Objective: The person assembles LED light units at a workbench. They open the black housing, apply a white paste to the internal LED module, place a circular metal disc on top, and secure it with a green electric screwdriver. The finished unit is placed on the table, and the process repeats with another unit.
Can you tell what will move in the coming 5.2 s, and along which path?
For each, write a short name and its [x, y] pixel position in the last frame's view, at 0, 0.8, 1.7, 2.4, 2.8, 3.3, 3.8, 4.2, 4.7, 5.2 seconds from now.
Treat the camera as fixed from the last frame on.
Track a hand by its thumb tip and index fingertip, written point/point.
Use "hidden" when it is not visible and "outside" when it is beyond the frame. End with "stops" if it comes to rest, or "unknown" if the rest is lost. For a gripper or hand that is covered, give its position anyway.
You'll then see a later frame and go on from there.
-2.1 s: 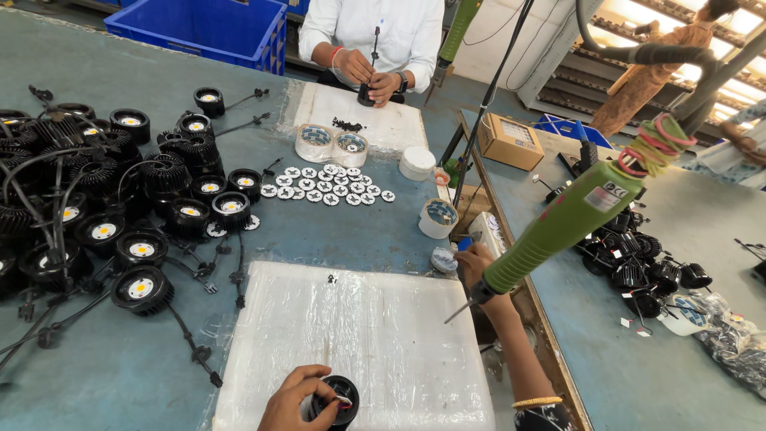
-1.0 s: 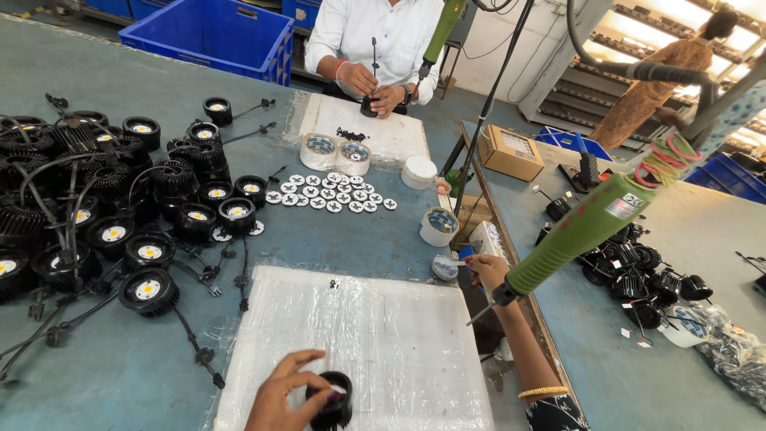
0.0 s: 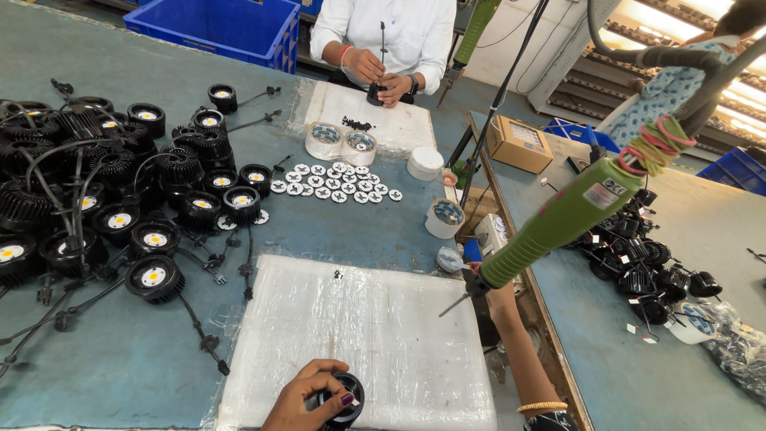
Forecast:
black round LED housing: [339, 399] [329, 407] [300, 355] [316, 334] [316, 332] [315, 327] [321, 320] [342, 307] [362, 297] [366, 292]
small paste applicator stick: [490, 288] [528, 326] [323, 358] [334, 345] [337, 339] [331, 330] [342, 329] [380, 277] [425, 219] [437, 224]
left hand: [348, 396]/[346, 399] [327, 409]/[331, 408] [301, 367]/[303, 362] [320, 344]/[319, 345] [320, 344]/[319, 344] [318, 337]/[317, 338] [325, 330]/[324, 331] [345, 316]/[343, 316] [364, 302]/[361, 303] [366, 296]/[363, 296]
right hand: [472, 259]/[469, 255] [552, 337]/[539, 325] [339, 366]/[336, 352] [347, 362]/[341, 348] [352, 349]/[347, 334] [346, 341]/[340, 326] [357, 341]/[350, 327] [384, 283]/[381, 276] [428, 226]/[427, 220] [438, 225]/[440, 221]

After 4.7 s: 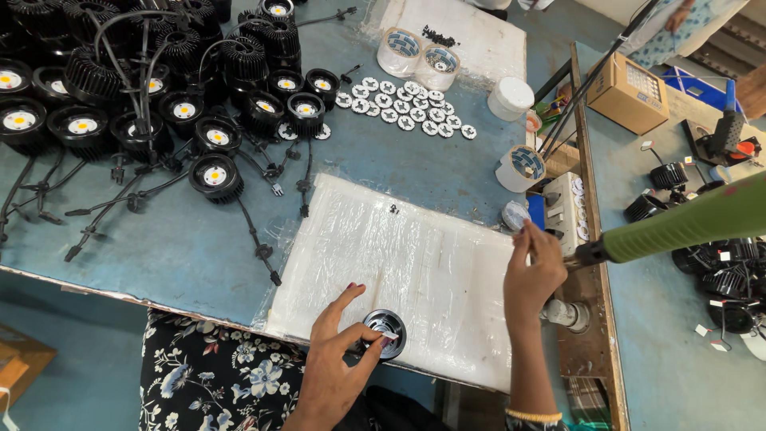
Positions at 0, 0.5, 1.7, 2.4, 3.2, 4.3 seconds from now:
black round LED housing: [383, 334] [393, 321] [390, 314] [385, 314] [381, 310] [391, 330]
left hand: [384, 345]/[380, 344] [391, 328]/[387, 327] [392, 326]/[383, 321] [396, 346]/[387, 311] [387, 340]/[379, 306] [387, 365]/[383, 323]
right hand: [524, 230]/[524, 220] [532, 221]/[536, 214] [407, 312]/[409, 316] [402, 308]/[403, 311] [391, 306]/[399, 306] [408, 364]/[395, 347]

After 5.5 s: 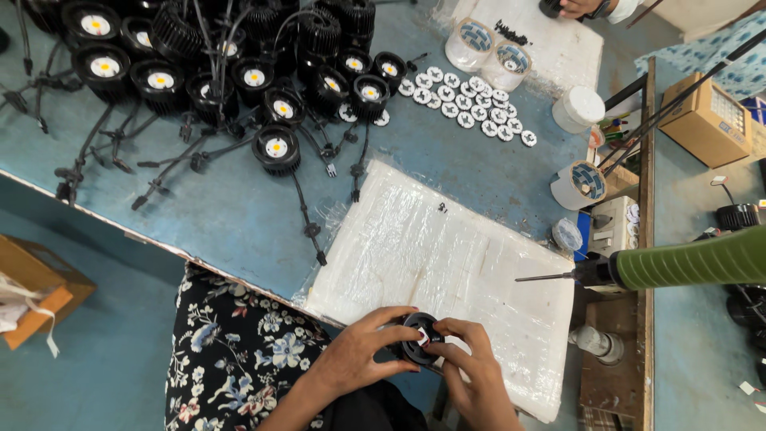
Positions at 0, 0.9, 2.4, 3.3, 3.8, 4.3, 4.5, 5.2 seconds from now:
black round LED housing: [420, 339] [401, 323] [404, 337] [420, 341] [424, 336] [430, 330] [432, 328] [436, 324]
white round holder disc: hidden hidden [448, 262] [462, 272] [463, 268] [468, 264] stops
bunch of white holder discs: hidden [469, 116] [466, 175] stops
left hand: [413, 372]/[417, 336] [424, 324]/[436, 308] [398, 369]/[402, 336] [415, 371]/[420, 340] [420, 365]/[424, 333] [427, 356]/[429, 328] [430, 354]/[432, 325] [434, 351]/[435, 324]
right hand: [447, 363]/[430, 346] [412, 89]/[437, 58] [459, 260]/[453, 257] [452, 283]/[467, 264] [447, 272]/[479, 266] [460, 272]/[488, 260] [456, 269]/[481, 263] [463, 272]/[482, 256]

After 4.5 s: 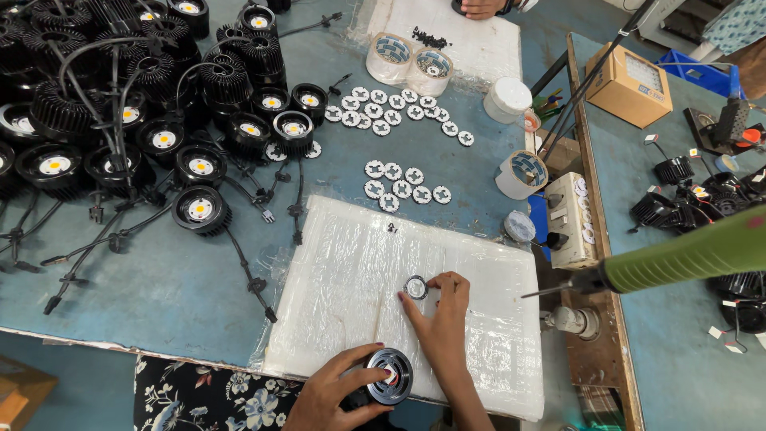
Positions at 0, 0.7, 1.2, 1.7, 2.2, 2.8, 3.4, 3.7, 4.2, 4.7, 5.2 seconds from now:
white round holder disc: [415, 287] [419, 283] [420, 288] [422, 292] [415, 339] [391, 364] [386, 367] [382, 369] [383, 360] [379, 379] [375, 378]
left hand: [387, 410]/[384, 374] [392, 404]/[389, 370] [397, 401]/[394, 367] [398, 402]/[395, 365] [394, 399]/[375, 353] [390, 398]/[367, 357] [382, 403]/[374, 364] [378, 405]/[371, 371] [373, 388]/[376, 360] [369, 426]/[376, 385] [355, 419]/[374, 383]
right hand: [402, 297]/[428, 284] [411, 299]/[429, 275] [409, 295]/[437, 285] [425, 310]/[427, 280] [416, 362]/[421, 328] [382, 385]/[402, 356] [387, 387]/[399, 365] [383, 389]/[399, 372] [387, 374]/[402, 369] [382, 397]/[396, 387] [366, 416]/[383, 354]

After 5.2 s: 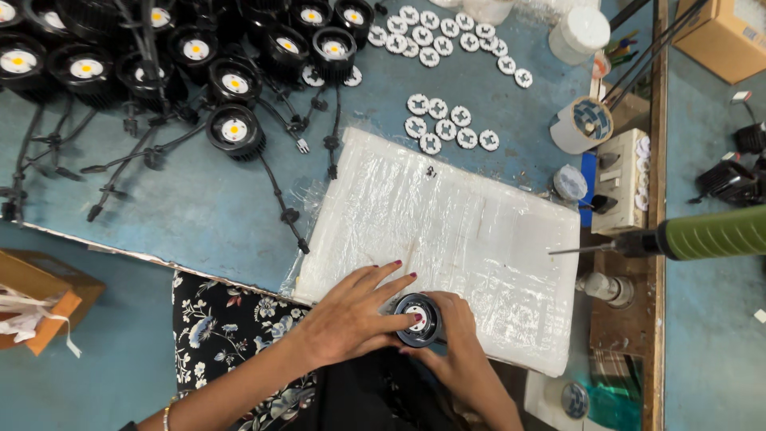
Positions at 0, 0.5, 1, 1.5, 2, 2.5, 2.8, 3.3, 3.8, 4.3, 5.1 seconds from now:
green electric screwdriver: [709, 235] [709, 235] [709, 235] [709, 235] [709, 235] [709, 235] [709, 235] [709, 235] [709, 235] outside [639, 335]
small black screw: hidden hidden hidden [437, 169] [457, 229] [521, 250] [552, 266] [565, 279] [542, 276] [531, 273] [406, 330]
left hand: [395, 352]/[416, 322] [400, 337]/[418, 312] [402, 328]/[421, 305] [395, 338]/[414, 312] [389, 353]/[407, 324] [395, 355]/[412, 327] [397, 353]/[412, 325] [395, 351]/[412, 322] [395, 350]/[412, 322] [396, 350]/[412, 322] [391, 344]/[406, 316]
right hand: [404, 351]/[424, 297] [419, 328]/[431, 285] [428, 318]/[431, 291] [442, 172]/[442, 160] [461, 235]/[461, 230] [529, 256]/[524, 248] [555, 270]/[554, 264] [568, 286]/[576, 279] [561, 298]/[563, 276] outside [696, 377]/[576, 325]

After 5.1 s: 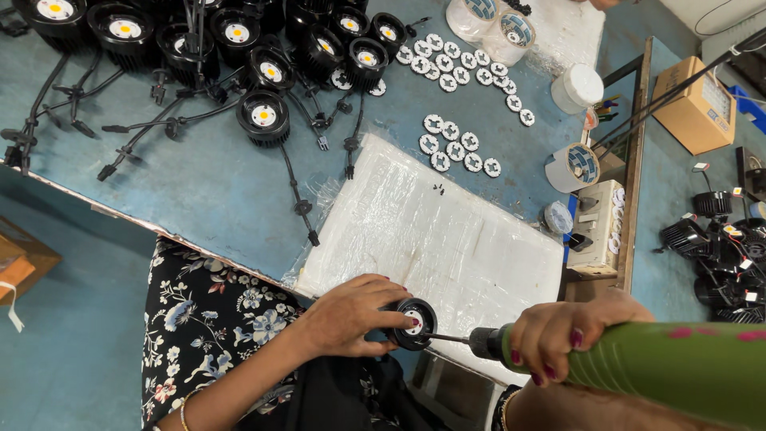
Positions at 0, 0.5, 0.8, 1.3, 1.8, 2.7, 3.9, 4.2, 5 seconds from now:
black round LED housing: [412, 323] [412, 323] [411, 325] [415, 317] [419, 301] [419, 301] [419, 301] [421, 300] [423, 296]
green electric screwdriver: [634, 359] [613, 334] [621, 362] [691, 369] [756, 290] outside outside [763, 331] [701, 265]
white round holder disc: [412, 322] [413, 322] [412, 324] [418, 315] [420, 300] [420, 300] [420, 300] [424, 299] [425, 295]
small black screw: hidden hidden hidden hidden hidden [440, 246] [448, 288] [452, 300] [441, 304]
left hand: [392, 350]/[412, 324] [390, 347]/[411, 323] [390, 349]/[408, 326] [396, 351]/[410, 321] [421, 316]/[431, 266] [448, 246]/[441, 241] [444, 294]/[445, 261] [435, 333]/[435, 284] [427, 337]/[427, 304]
right hand: [685, 397]/[582, 344] [677, 392]/[562, 325] [649, 370]/[533, 336] outside/[650, 325] outside/[649, 249] outside/[676, 287] outside/[646, 290] outside/[636, 288] [700, 282]/[565, 232]

